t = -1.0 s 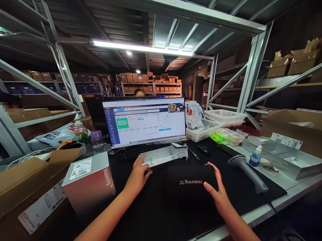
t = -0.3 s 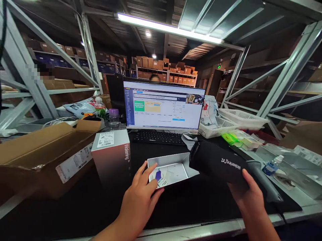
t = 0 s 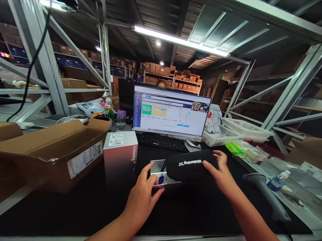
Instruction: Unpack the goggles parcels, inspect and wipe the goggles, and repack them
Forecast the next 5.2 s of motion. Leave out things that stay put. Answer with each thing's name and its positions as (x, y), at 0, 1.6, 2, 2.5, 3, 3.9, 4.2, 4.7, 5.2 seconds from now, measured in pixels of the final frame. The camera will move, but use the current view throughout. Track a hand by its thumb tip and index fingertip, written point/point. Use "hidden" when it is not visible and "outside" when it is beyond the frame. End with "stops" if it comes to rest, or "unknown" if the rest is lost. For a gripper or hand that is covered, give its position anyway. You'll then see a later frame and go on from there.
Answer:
black Wakening goggles case: (192, 166) (206, 145) (200, 157) (198, 163) hidden hidden hidden hidden hidden
inner box tray with white interior: (162, 175) (200, 156) (199, 171) (198, 178) hidden hidden hidden hidden hidden
red and white goggles box sleeve: (121, 158) (136, 149) (145, 161) (149, 173) (160, 184) (160, 182) (164, 174) stops
black computer mouse: (222, 155) (222, 155) (222, 155) (222, 155) (222, 155) (222, 155) (218, 154) (214, 155) (214, 154)
left hand: (157, 187)/(155, 189) (122, 148)/(106, 124) (133, 160)/(122, 135) (135, 179)/(132, 151) (143, 203)/(141, 165) (142, 192)/(142, 162) (137, 150)/(147, 149) (153, 141)/(152, 138) (153, 143)/(152, 140)
right hand: (206, 160)/(212, 151) (217, 170)/(211, 147) (219, 179)/(211, 151) (216, 180)/(205, 153) (184, 210)/(177, 162) (202, 156)/(205, 144) (214, 156)/(216, 149) (212, 157)/(210, 152) (212, 156)/(212, 151)

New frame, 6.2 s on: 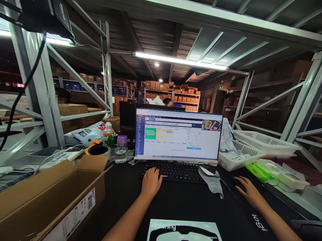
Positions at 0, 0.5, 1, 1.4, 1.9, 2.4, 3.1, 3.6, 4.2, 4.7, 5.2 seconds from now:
black computer mouse: (241, 184) (236, 177) (241, 184) stops
left hand: (162, 175)/(159, 170) (160, 176)/(159, 170) (152, 171)/(144, 165) (143, 172)/(141, 171) (145, 172)/(142, 169) (143, 173)/(146, 171) (145, 174)/(146, 173) (144, 174)/(145, 172) (160, 178)/(162, 173) stops
right hand: (236, 185)/(234, 178) (230, 177)/(228, 170) (167, 181)/(170, 169) (167, 183)/(170, 171) (167, 183)/(170, 171) (167, 181)/(172, 171) (167, 183)/(171, 171) (167, 183)/(171, 172) (172, 178)/(172, 172) (179, 177)/(170, 172) (167, 177)/(166, 172)

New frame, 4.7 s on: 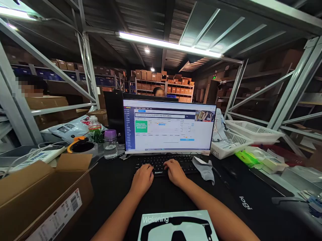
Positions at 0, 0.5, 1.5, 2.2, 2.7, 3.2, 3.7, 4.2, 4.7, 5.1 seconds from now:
right hand: (172, 169)/(163, 165) (160, 170)/(158, 165) (166, 169)/(161, 162) (173, 161)/(174, 155) (174, 162)/(174, 156) (164, 170)/(163, 166) (166, 168)/(163, 165) (164, 170)/(163, 163) (160, 173)/(158, 170) (160, 167)/(159, 163)

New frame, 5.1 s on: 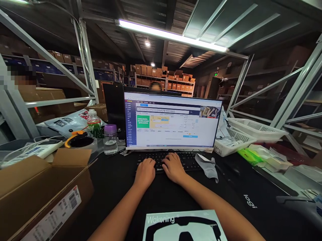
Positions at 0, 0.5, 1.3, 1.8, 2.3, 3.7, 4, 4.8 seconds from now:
left hand: (155, 167)/(155, 164) (155, 166)/(155, 164) (151, 162)/(150, 162) (154, 165)/(154, 165) (155, 165)/(153, 165) (155, 165)/(154, 165) (155, 165)/(153, 165) (145, 160)/(144, 160)
right hand: (163, 164)/(161, 160) (166, 167)/(164, 155) (172, 159)/(168, 155) (168, 167)/(163, 161) (167, 162)/(164, 153) (178, 156)/(179, 150) (171, 161)/(169, 155) (165, 167)/(164, 160)

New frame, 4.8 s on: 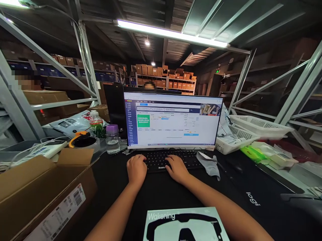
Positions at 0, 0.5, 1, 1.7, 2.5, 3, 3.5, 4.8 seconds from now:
red and white goggles box sleeve: (185, 226) (185, 226) (185, 226) (185, 226) (208, 216) (230, 208) hidden (196, 182)
gray handheld barcode scanner: (304, 204) (304, 204) (304, 204) (304, 204) (304, 204) (304, 204) (304, 204) outside
black computer mouse: (235, 167) (235, 167) (235, 167) (235, 167) (236, 164) (234, 165) (237, 166) (250, 172)
left hand: (147, 159)/(146, 159) (153, 162)/(154, 160) stops
right hand: (167, 166)/(165, 159) (172, 162)/(166, 159) (164, 164)/(160, 158) (171, 161)/(171, 153) (236, 170)/(233, 159) (232, 168)/(228, 159) (232, 168)/(229, 160) outside

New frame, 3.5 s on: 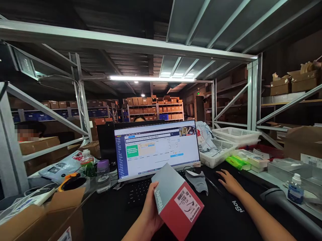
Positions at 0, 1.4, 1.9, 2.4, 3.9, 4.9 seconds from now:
red and white goggles box sleeve: hidden (178, 198) (181, 207) outside outside outside
gray handheld barcode scanner: (289, 209) (257, 226) (268, 198) (286, 205) (243, 190) (243, 190)
right hand: (219, 180)/(216, 173) outside/(243, 226) (266, 206)/(263, 199) (279, 203)/(284, 206) (221, 180)/(216, 173) (220, 180)/(216, 174)

